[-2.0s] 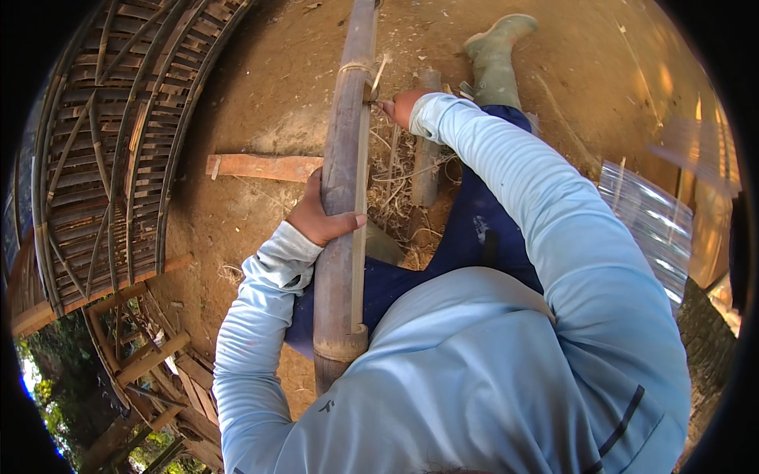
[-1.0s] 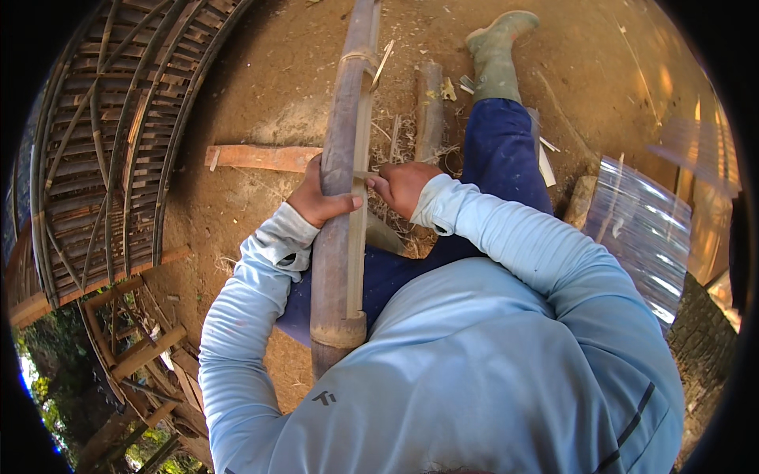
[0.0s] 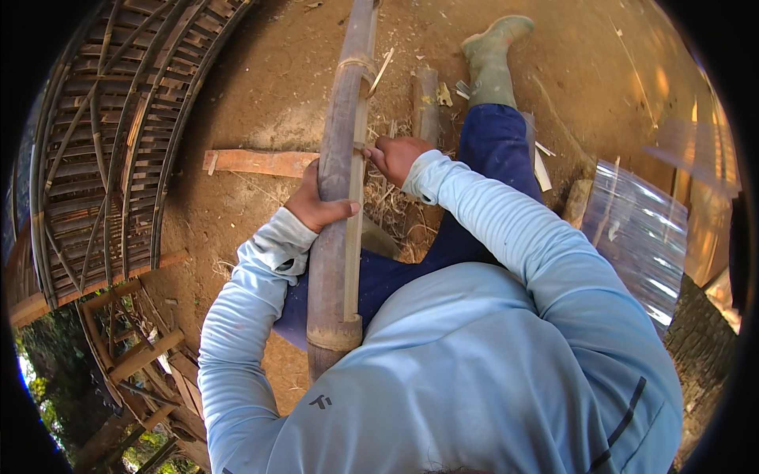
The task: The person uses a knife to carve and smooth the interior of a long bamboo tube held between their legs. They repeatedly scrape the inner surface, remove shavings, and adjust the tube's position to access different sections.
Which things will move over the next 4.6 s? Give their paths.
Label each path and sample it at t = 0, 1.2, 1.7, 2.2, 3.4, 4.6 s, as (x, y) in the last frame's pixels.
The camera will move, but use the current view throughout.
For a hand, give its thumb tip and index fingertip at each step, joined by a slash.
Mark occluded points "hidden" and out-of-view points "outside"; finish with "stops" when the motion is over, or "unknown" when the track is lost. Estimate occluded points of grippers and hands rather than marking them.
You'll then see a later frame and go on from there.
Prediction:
small carving knife: (363, 148) (368, 97) (370, 177) (371, 152) (361, 174) (364, 116)
left hand: (354, 206)/(327, 161) (356, 208)/(324, 161) (355, 204)/(326, 161) (358, 207)/(328, 161) (346, 206)/(325, 166) (327, 208)/(328, 175)
right hand: (368, 151)/(385, 157) (370, 97)/(384, 109) (378, 178)/(400, 184) (376, 155)/(397, 162) (368, 180)/(386, 183) (369, 118)/(386, 130)

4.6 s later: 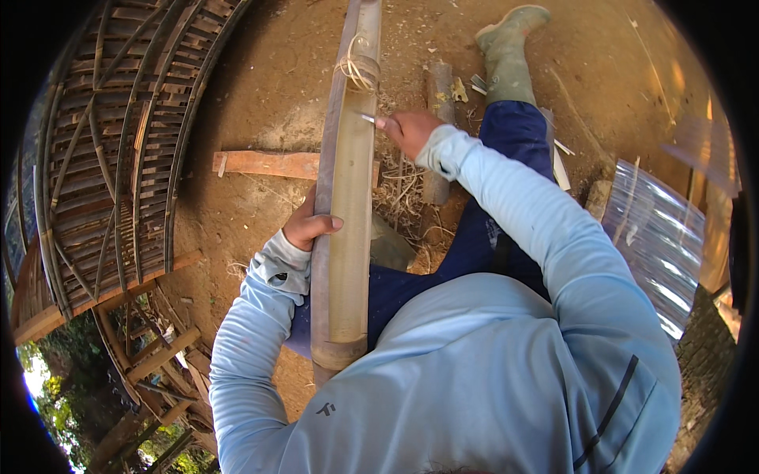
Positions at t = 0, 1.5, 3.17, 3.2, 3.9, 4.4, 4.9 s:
small carving knife: (374, 120) (371, 127) (369, 124) (369, 134) (375, 113) (368, 142) (368, 108)
left hand: (336, 223)/(337, 183) (337, 227)/(336, 187) (331, 225)/(341, 185) (331, 225)/(343, 185) (330, 226)/(350, 191) (330, 233)/(344, 193) (332, 228)/(344, 187)
right hand: (378, 122)/(397, 133) (378, 127)/(401, 142) (374, 127)/(395, 139) (375, 136)/(396, 146) (383, 115)/(403, 124) (375, 145)/(399, 152) (375, 109)/(395, 116)

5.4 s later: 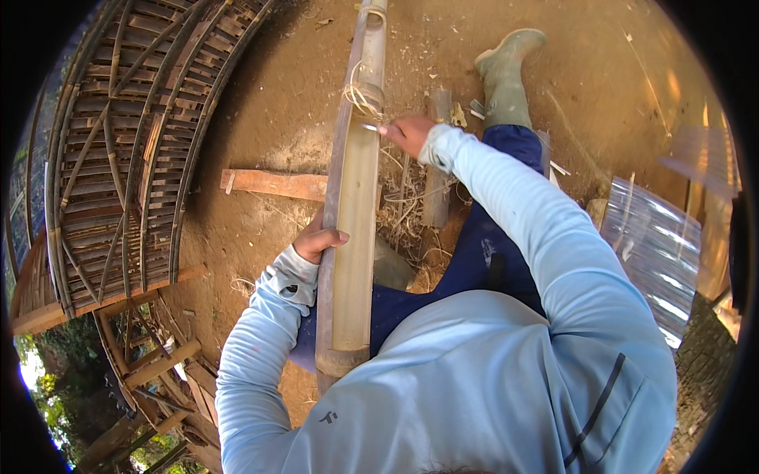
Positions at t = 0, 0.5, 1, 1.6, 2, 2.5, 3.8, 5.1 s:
small carving knife: (374, 128) (423, 107) (432, 103) (423, 117) (432, 169) (383, 106) (401, 119) (407, 130)
curled bamboo shaving: (359, 101) (359, 101) (396, 87) (364, 108) hidden hidden hidden hidden
bamboo sliver with curl: (353, 77) (353, 77) (353, 77) (353, 77) (353, 77) (359, 108) hidden hidden
left hand: (338, 237)/(349, 203) (354, 242)/(342, 200) (357, 242)/(343, 202) unknown
right hand: (377, 134)/(394, 142) (394, 130)/(410, 125) (407, 123)/(417, 126) (402, 143)/(409, 144) (436, 181)/(429, 164) (367, 121)/(375, 113) (421, 124)/(412, 116) (418, 140)/(421, 133)

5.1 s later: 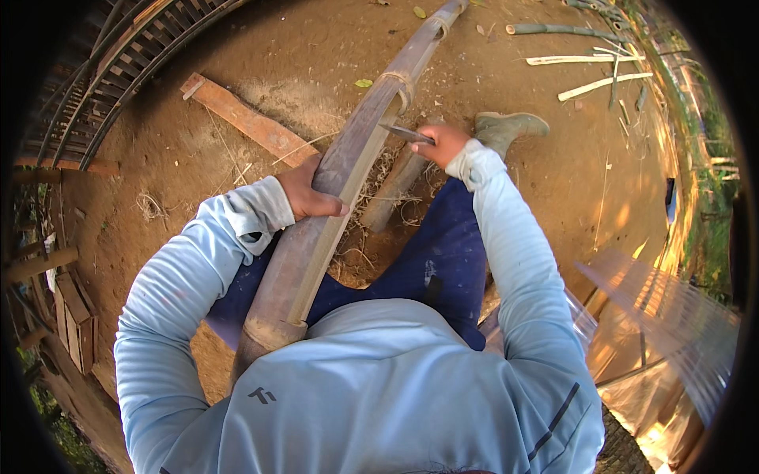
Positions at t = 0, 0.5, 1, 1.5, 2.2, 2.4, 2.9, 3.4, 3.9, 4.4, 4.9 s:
long bamboo tube: (347, 166) (343, 171) (333, 173) (340, 164) (339, 169) stops
small carving knife: (409, 135) (420, 148) (393, 121) (379, 150) (377, 152) (372, 189) (370, 179) (358, 186) (360, 182) (361, 187) (374, 162)
left hand: (344, 211)/(324, 159) (327, 204)/(328, 168) (307, 195)/(322, 177) (310, 204)/(328, 179) (319, 205)/(322, 177) (321, 203)/(322, 176) (328, 184)/(332, 168) (326, 189)/(326, 165) (323, 189)/(325, 166) (321, 191)/(327, 165) (324, 192)/(331, 167)
right hand: (414, 149)/(417, 145) (407, 161)/(413, 167) (390, 145)/(390, 117) (380, 173)/(373, 141) (379, 180)/(368, 152) (375, 199)/(370, 172) (381, 193)/(385, 183) (372, 194)/(381, 193) (368, 199)/(377, 197) (371, 191)/(380, 193) (379, 174)/(387, 178)

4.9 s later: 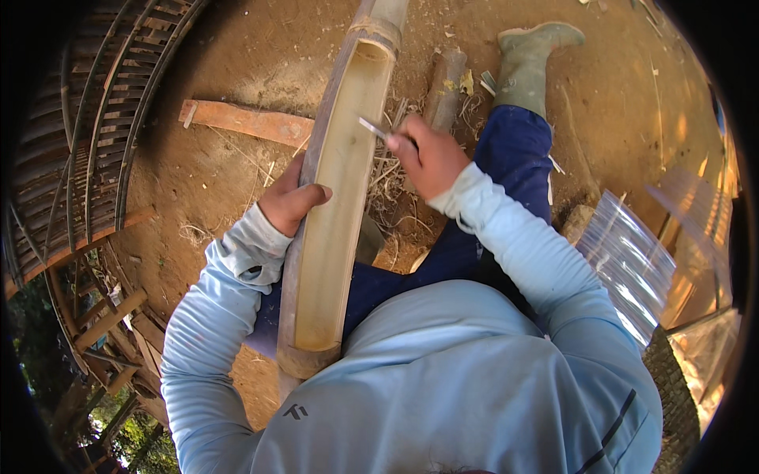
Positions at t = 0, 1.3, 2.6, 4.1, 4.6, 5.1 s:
small carving knife: (379, 133) (382, 117) (378, 112) (386, 81) (388, 69) (388, 76)
right hand: (390, 146)/(403, 145) (392, 128)/(405, 128) (391, 109)/(407, 115) (396, 90)/(409, 94) (396, 83)/(410, 89) (393, 83)/(409, 88)

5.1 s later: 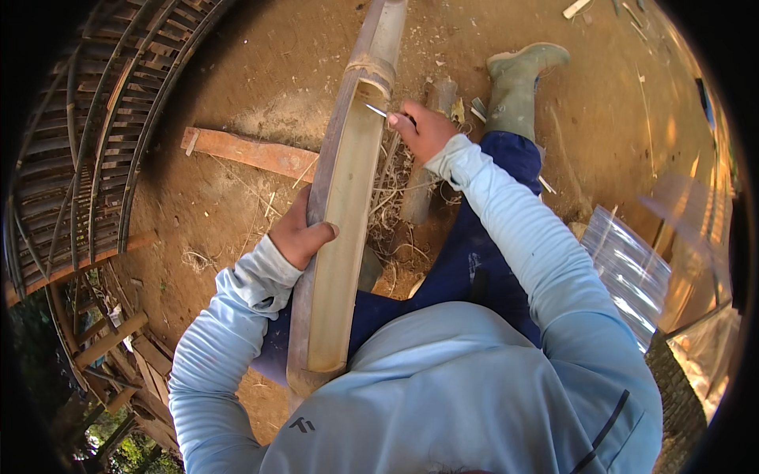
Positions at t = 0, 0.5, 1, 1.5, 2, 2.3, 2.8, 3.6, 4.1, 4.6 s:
small carving knife: (382, 114) (381, 125) (382, 117) (379, 132) (378, 122) (376, 117) (376, 109) (381, 105) (380, 108) (398, 111)
right hand: (387, 120)/(402, 124) (389, 122)/(400, 125) (391, 119)/(403, 123) (390, 142)/(399, 143) (389, 126)/(400, 129) (388, 126)/(398, 129) (386, 116)/(397, 120) (391, 114)/(402, 117) (390, 115)/(402, 119) (394, 128)/(405, 126)

